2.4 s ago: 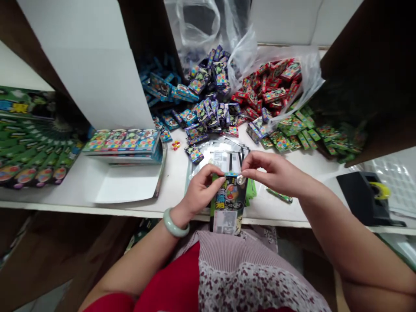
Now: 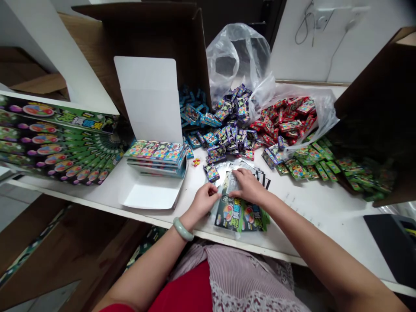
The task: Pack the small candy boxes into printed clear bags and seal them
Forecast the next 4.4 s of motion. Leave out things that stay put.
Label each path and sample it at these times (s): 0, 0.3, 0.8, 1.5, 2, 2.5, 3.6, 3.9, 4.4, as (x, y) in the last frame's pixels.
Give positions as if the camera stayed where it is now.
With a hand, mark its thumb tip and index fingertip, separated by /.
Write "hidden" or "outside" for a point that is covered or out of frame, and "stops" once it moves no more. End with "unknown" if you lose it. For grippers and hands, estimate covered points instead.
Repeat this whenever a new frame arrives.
printed clear bag: (229, 203) (224, 209) (237, 205) (232, 228) (231, 225) (245, 242) outside (244, 300) (243, 244)
left hand: (219, 195)/(216, 192) (220, 191)/(221, 187) (226, 207)/(235, 194) (224, 213)/(224, 198) (222, 203)/(219, 189) (235, 214)/(227, 181) (244, 244)/(239, 240) (231, 241)/(238, 245) (235, 210)/(237, 207)
right hand: (231, 194)/(232, 171) (234, 183)/(237, 175) (247, 203)/(239, 199) (235, 226)/(239, 214) (234, 240)/(236, 229) (256, 241)/(259, 218) (265, 249)/(267, 247) (266, 249)/(262, 244) (261, 215)/(259, 214)

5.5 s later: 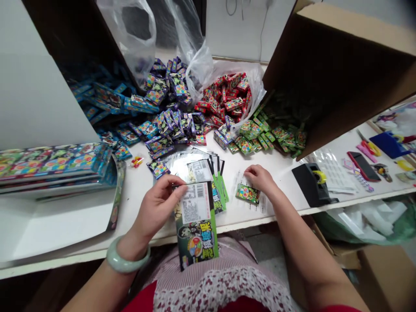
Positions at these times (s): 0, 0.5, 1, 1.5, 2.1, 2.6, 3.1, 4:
printed clear bag: (196, 224) (196, 229) (190, 234) (193, 233) (174, 188) (182, 188) (185, 185) (178, 194)
small green candy box: hidden hidden hidden (243, 147) (243, 146) (235, 153) (230, 154) (189, 190)
left hand: (184, 188)/(184, 186) (188, 191)/(188, 190) (187, 195)/(185, 194) (189, 195)/(187, 188) (146, 185)/(141, 181) (176, 199)/(173, 172) (184, 199)/(186, 169) (177, 217)/(173, 178)
right hand: (246, 174)/(247, 175) (230, 177)/(232, 179) (188, 188)/(195, 190) (190, 192)/(191, 191) (244, 148)/(246, 146) (238, 153)/(237, 148) (227, 161)/(236, 146) (210, 202)/(190, 174)

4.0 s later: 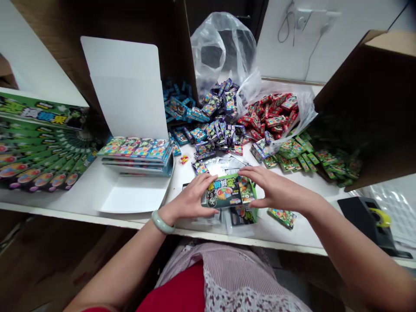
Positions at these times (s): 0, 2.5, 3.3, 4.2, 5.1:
printed clear bag: (220, 192) (204, 182) (213, 189) (200, 184) (216, 199)
small red candy box: hidden (259, 121) (247, 142) (237, 183) (246, 199)
left hand: (216, 213)/(219, 178) (199, 193)/(199, 166) (210, 205)/(210, 173) (202, 203)/(193, 175) (212, 217)/(214, 183)
right hand: (249, 207)/(236, 177) (255, 114)/(257, 110) (249, 146)/(251, 136) (248, 184)/(241, 182) (257, 212)/(239, 193)

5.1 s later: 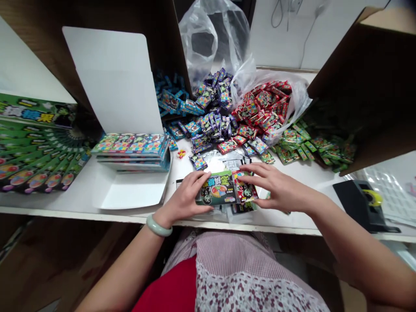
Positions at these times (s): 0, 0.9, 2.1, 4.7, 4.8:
printed clear bag: (214, 189) (214, 183) (208, 185) (185, 173) (184, 172)
small purple candy box: (259, 146) (258, 144) (251, 153) hidden hidden
left hand: (212, 206)/(212, 173) (213, 199)/(210, 169) (208, 199)/(204, 171) (180, 179)/(185, 167) (179, 182)/(184, 166)
right hand: (255, 199)/(236, 181) (259, 154)/(257, 145) (248, 163)/(255, 146) (168, 118)/(168, 114) (170, 119)/(169, 115)

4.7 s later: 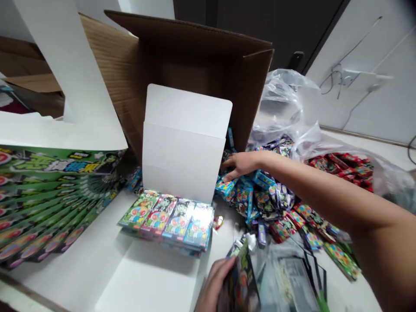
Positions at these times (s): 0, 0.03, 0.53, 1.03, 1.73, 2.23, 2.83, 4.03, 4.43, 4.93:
printed clear bag: (239, 282) (240, 284) (251, 298) outside outside outside outside outside outside outside
small blue candy box: (226, 185) (227, 186) (294, 209) (345, 311) outside outside hidden hidden hidden hidden
left hand: (238, 306)/(234, 260) outside/(235, 261) outside/(243, 263) unknown
right hand: (223, 178)/(221, 169) (227, 181)/(224, 173) (295, 219)/(286, 204) (356, 303)/(337, 278) outside outside outside outside outside outside

